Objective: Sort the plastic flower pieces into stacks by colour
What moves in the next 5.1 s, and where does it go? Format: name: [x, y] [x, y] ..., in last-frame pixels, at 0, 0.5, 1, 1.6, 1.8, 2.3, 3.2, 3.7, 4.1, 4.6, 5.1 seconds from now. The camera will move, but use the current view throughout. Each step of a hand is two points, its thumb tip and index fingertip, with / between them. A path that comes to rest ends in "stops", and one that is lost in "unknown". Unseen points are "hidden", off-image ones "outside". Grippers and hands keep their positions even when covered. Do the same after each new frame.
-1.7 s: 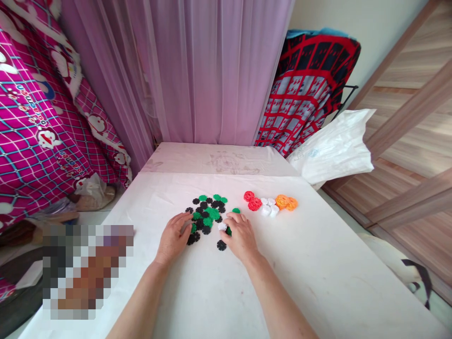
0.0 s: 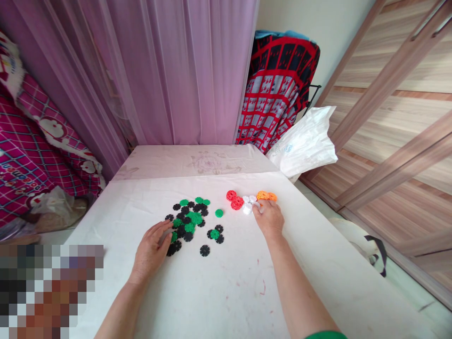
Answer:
green plastic flower piece: [215, 234] [215, 234] [215, 234] [216, 230] [220, 212] [219, 213] [217, 211] [217, 211] [217, 211] hidden hidden
black plastic flower piece: [205, 250] [205, 250] [205, 250] [205, 250] [205, 250] [205, 250] [200, 235] stops
green plastic flower piece: hidden hidden hidden hidden hidden [198, 220] [198, 220] [199, 220] [220, 213] stops
left hand: [171, 233]/[173, 224] [170, 232]/[173, 224] [170, 232]/[173, 225] [166, 230]/[172, 221] [165, 228]/[171, 219] [166, 229]/[172, 219] [162, 228]/[166, 218] stops
right hand: [256, 205]/[257, 203] [228, 217]/[225, 215] [222, 220]/[222, 217] [217, 232]/[216, 226] [220, 216]/[222, 212] [221, 214]/[222, 213] [202, 225]/[202, 218] [199, 224]/[200, 220] [225, 212]/[227, 209] [222, 214]/[222, 213] [220, 216]/[220, 212]

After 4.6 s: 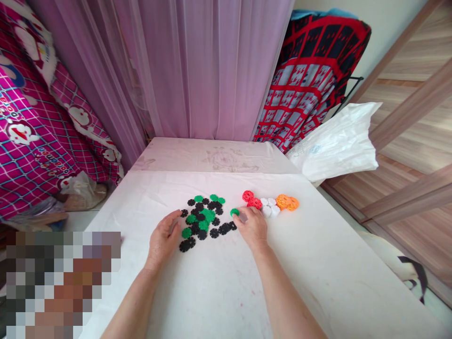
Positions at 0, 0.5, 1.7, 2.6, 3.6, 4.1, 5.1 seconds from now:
green plastic flower piece: [210, 217] [210, 217] [209, 218] [233, 211] stops
right hand: [236, 213]/[237, 212] [234, 215]/[235, 211] [209, 221]/[211, 217] [235, 213]/[236, 211] [261, 216]/[255, 214] [260, 213]/[256, 214] [259, 204]/[263, 195]

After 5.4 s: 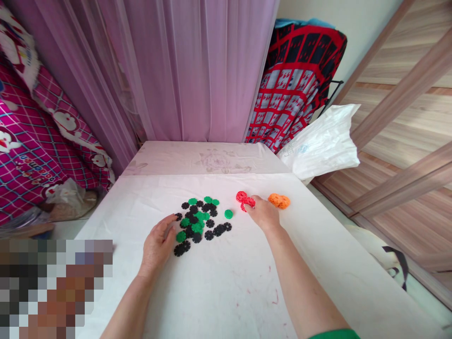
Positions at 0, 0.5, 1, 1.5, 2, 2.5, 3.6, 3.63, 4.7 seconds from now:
green plastic flower piece: [198, 227] [198, 227] [198, 227] [198, 227] [198, 227] [197, 227] [229, 238] [229, 238] [229, 214]
right hand: [247, 204]/[251, 200] [245, 205]/[245, 198] [254, 214]/[252, 216] [251, 213]/[250, 216] [228, 218]/[231, 214] [194, 230]/[198, 226] [230, 241]/[229, 237] [230, 241]/[229, 238] [231, 219]/[232, 213]

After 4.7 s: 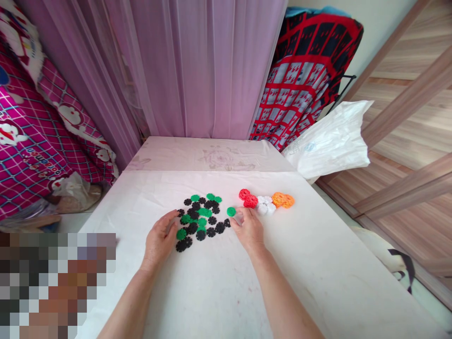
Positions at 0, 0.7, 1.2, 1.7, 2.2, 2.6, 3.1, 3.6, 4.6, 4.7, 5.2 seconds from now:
black plastic flower piece: [201, 235] [201, 235] [201, 235] [203, 237] [213, 236] stops
green plastic flower piece: [202, 227] [202, 227] [202, 227] [202, 227] [202, 227] [201, 231] [232, 209] stops
right hand: [233, 217]/[235, 211] [231, 214]/[232, 210] [225, 215]/[220, 212] [210, 233]/[205, 235] [211, 233]/[208, 236] [200, 234]/[202, 230] [234, 210]/[235, 207] [233, 212]/[232, 209] [203, 228]/[205, 223] stops

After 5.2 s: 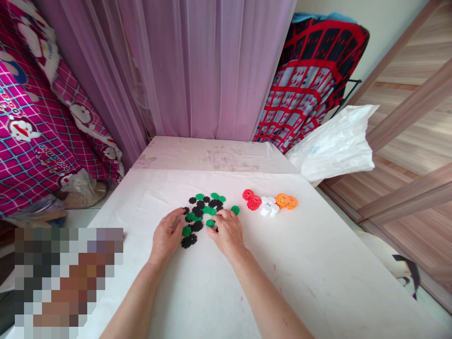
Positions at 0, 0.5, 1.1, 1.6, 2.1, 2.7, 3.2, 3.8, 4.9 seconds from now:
green plastic flower piece: [210, 223] [211, 223] [216, 225] [234, 206] [235, 209] stops
left hand: [181, 219]/[185, 211] [181, 220]/[185, 211] [182, 220]/[185, 211] [181, 220]/[184, 211] [181, 220]/[184, 211] [181, 220]/[184, 211] [181, 220]/[185, 211] [183, 234]/[184, 222] [164, 219]/[160, 208]
right hand: [210, 226]/[211, 223] [210, 226]/[212, 221] [218, 226]/[218, 224] [236, 205]/[236, 208] [240, 207]/[239, 209] [232, 211]/[236, 206] [234, 213]/[237, 207] [242, 225]/[240, 226] [240, 230]/[237, 230]

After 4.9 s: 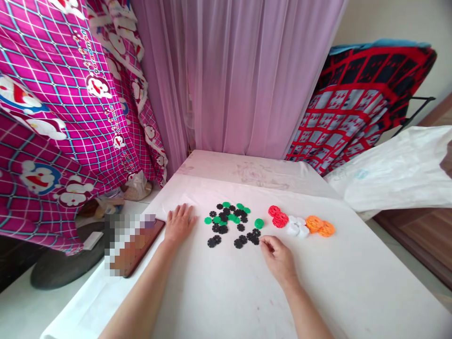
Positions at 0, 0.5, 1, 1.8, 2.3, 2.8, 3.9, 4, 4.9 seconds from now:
green plastic flower piece: [217, 219] [217, 219] [218, 220] [259, 222] [260, 222] [259, 222] [259, 222] [259, 222] hidden
green plastic flower piece: hidden hidden hidden [232, 217] [232, 217] [230, 217] [264, 219] [265, 220] [260, 221]
left hand: [195, 217]/[193, 208] [193, 214]/[198, 208] [196, 213]/[197, 204] [194, 213]/[196, 205] [194, 212]/[195, 205] [196, 210]/[197, 203] [205, 211]/[208, 203] stops
right hand: [262, 242]/[260, 242] [257, 238]/[252, 237] [217, 225]/[217, 218] [265, 221]/[267, 219] [261, 222]/[263, 222] [230, 220]/[226, 218] [264, 219]/[264, 218] [265, 221]/[265, 220] [258, 217]/[255, 214]

